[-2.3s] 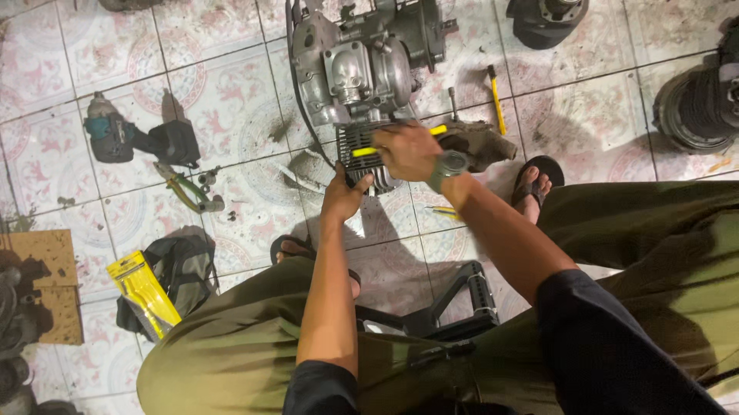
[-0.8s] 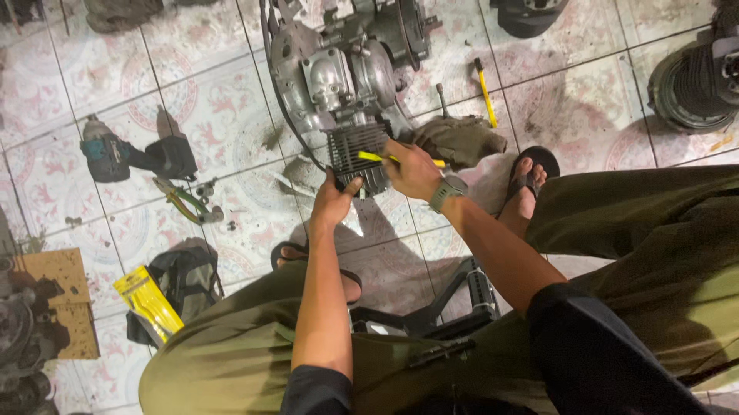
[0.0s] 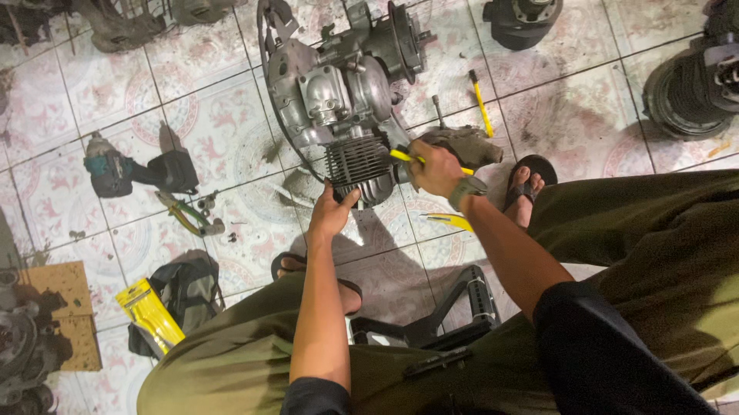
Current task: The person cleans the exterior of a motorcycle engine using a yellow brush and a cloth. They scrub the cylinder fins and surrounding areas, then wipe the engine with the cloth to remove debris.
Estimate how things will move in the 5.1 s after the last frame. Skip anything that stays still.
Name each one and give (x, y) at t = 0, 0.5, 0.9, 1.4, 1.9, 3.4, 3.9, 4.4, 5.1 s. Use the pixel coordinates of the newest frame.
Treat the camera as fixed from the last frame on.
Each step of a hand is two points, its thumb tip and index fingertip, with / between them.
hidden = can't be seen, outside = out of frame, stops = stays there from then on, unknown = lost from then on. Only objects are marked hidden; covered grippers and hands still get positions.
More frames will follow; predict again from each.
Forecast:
yellow brush: (425, 163) (394, 143) (386, 141) (388, 143) (414, 141) (377, 159) (404, 160) (413, 162) (422, 156)
left hand: (359, 188)/(329, 180) (359, 188)/(328, 181) (362, 186)/(331, 180) (359, 188)/(329, 182) (311, 179)/(326, 192) (336, 192)/(331, 178) stops
right hand: (411, 160)/(414, 159) (380, 144)/(379, 138) (373, 146)/(371, 142) (379, 150)/(377, 147) (404, 146)/(402, 142) (359, 167)/(368, 165) (385, 167)/(393, 170) (378, 173)/(376, 175) (405, 167)/(417, 166)

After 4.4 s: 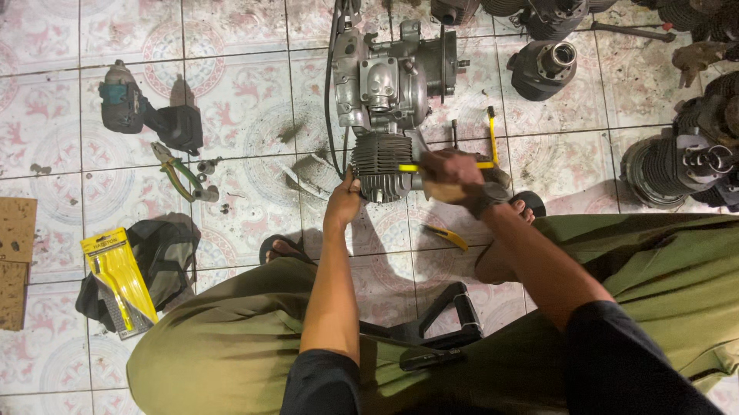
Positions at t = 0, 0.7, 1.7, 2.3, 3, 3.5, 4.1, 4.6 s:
yellow brush: (441, 167) (444, 167) (450, 161) (438, 146) (506, 139) (492, 182) (487, 129) (500, 148)
olive-brown cloth: (491, 176) (491, 176) (491, 176) (484, 168) (480, 160) (463, 171) (461, 152) (471, 148)
left hand: (356, 182)/(352, 169) (357, 181)/(353, 168) (363, 154)/(355, 164) (412, 171)/(348, 162) (408, 171)/(347, 164) (407, 171)/(346, 164) (412, 176)/(356, 160) (490, 188)/(475, 175)
right hand: (404, 170)/(403, 171) (426, 173)/(437, 174) (439, 163)/(442, 158) (443, 148)/(445, 142) (503, 155)/(513, 147) (474, 183)/(482, 169) (492, 120)/(491, 120) (495, 124)/(489, 130)

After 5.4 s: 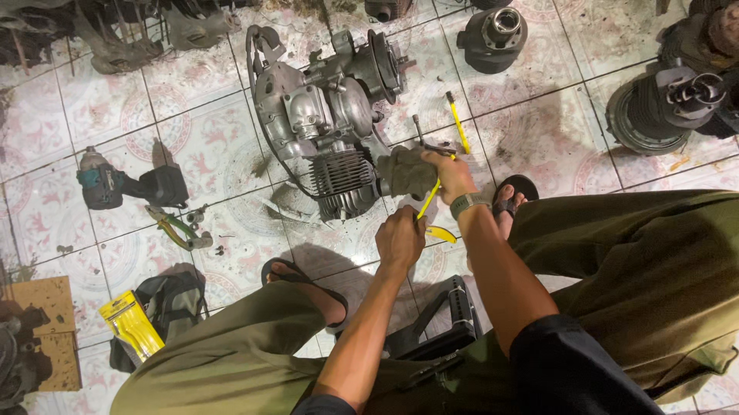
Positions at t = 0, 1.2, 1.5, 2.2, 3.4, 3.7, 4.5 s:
yellow brush: (431, 196) (405, 247) stops
olive-brown cloth: (406, 171) (444, 149) (438, 154) (426, 159) (420, 158) (424, 159) (409, 152)
left hand: (425, 221)/(415, 220) (387, 218)/(382, 224) (353, 168)/(331, 162) stops
right hand: (418, 154)/(427, 155) (440, 127)/(447, 130) (429, 179)/(426, 172) (423, 183)/(422, 178) (413, 170)/(414, 165) (417, 173)/(421, 170) (402, 159)/(406, 153)

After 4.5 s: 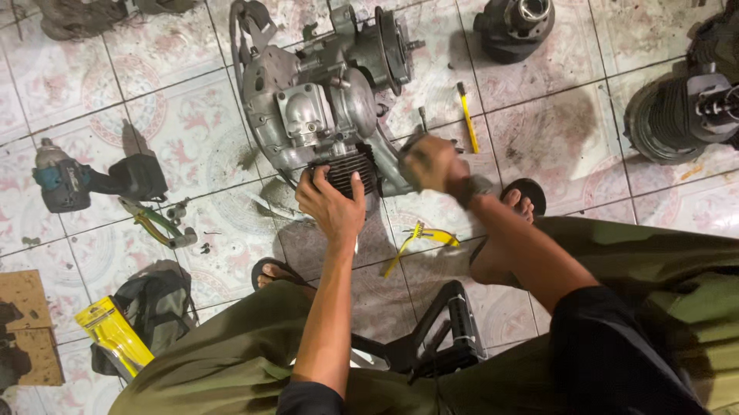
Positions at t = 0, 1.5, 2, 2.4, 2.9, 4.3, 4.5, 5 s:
silver motorcycle engine: (326, 113) (326, 111) (326, 112) (328, 117) (330, 112) (305, 123) (301, 131) (305, 121)
olive-brown cloth: (413, 156) (426, 157) (421, 148) (449, 155) (457, 186) (348, 270) (382, 242) (436, 102)
left hand: (355, 174)/(325, 170) (351, 176)/(324, 170) (296, 184)/(284, 184) (307, 185)/(290, 191) (369, 209)/(305, 199) (249, 205)/(217, 150) (245, 199)/(184, 168) (299, 242)/(300, 248)
right hand: (406, 163)/(411, 156) (431, 140)/(424, 144) (419, 129)/(416, 128) (428, 123)/(435, 118) (439, 175)/(452, 171) (322, 266)/(338, 260) (340, 231)/(355, 227) (448, 92)/(452, 82)

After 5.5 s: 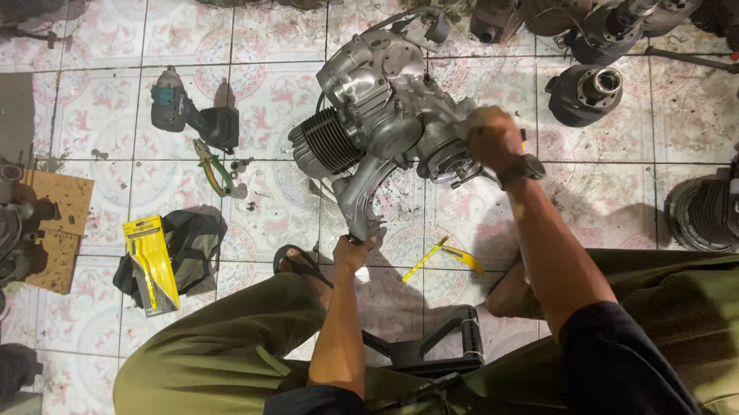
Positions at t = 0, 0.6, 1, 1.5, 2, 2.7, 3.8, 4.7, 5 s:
olive-brown cloth: (471, 133) (390, 205) (376, 214) (408, 215) (436, 218) (428, 212) (394, 152) (384, 240) (292, 130)
yellow utility knife: (463, 257) (463, 257) (463, 257) hidden hidden (443, 215) (460, 109) (465, 123) (435, 148)
left hand: (375, 237)/(352, 238) (368, 235)/(351, 239) (368, 236)/(350, 241) (368, 235)/(351, 240) (368, 235)/(354, 240) (354, 221)/(343, 236) (363, 163)/(364, 170) (403, 222)/(373, 194) (269, 109)/(257, 101)
right hand: (471, 119)/(472, 119) (381, 191)/(389, 183) (376, 197)/(381, 189) (407, 211)/(405, 196) (455, 246)/(466, 234) (450, 212)/(458, 209) (433, 128)/(455, 145) (462, 141)/(455, 142) (431, 155)/(429, 151)

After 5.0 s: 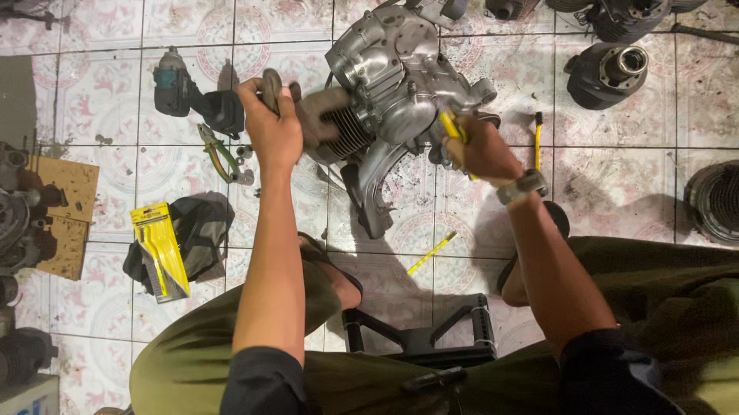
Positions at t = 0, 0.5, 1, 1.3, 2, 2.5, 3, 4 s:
yellow utility knife: (453, 131) (402, 173) (400, 170) (400, 170) (390, 179) (376, 181) (366, 191) (363, 199)
left hand: (279, 90)/(267, 82) (334, 151)/(326, 107) (343, 147)/(321, 102) (341, 147)/(320, 102) (339, 148)/(308, 99) (333, 153)/(321, 105) stops
right hand: (447, 139)/(445, 134) (406, 185)/(407, 173) (398, 182)/(402, 172) (399, 181)/(401, 168) (394, 193)/(393, 176) (380, 190)/(382, 179) (377, 200)/(375, 190) (369, 209)/(374, 202)

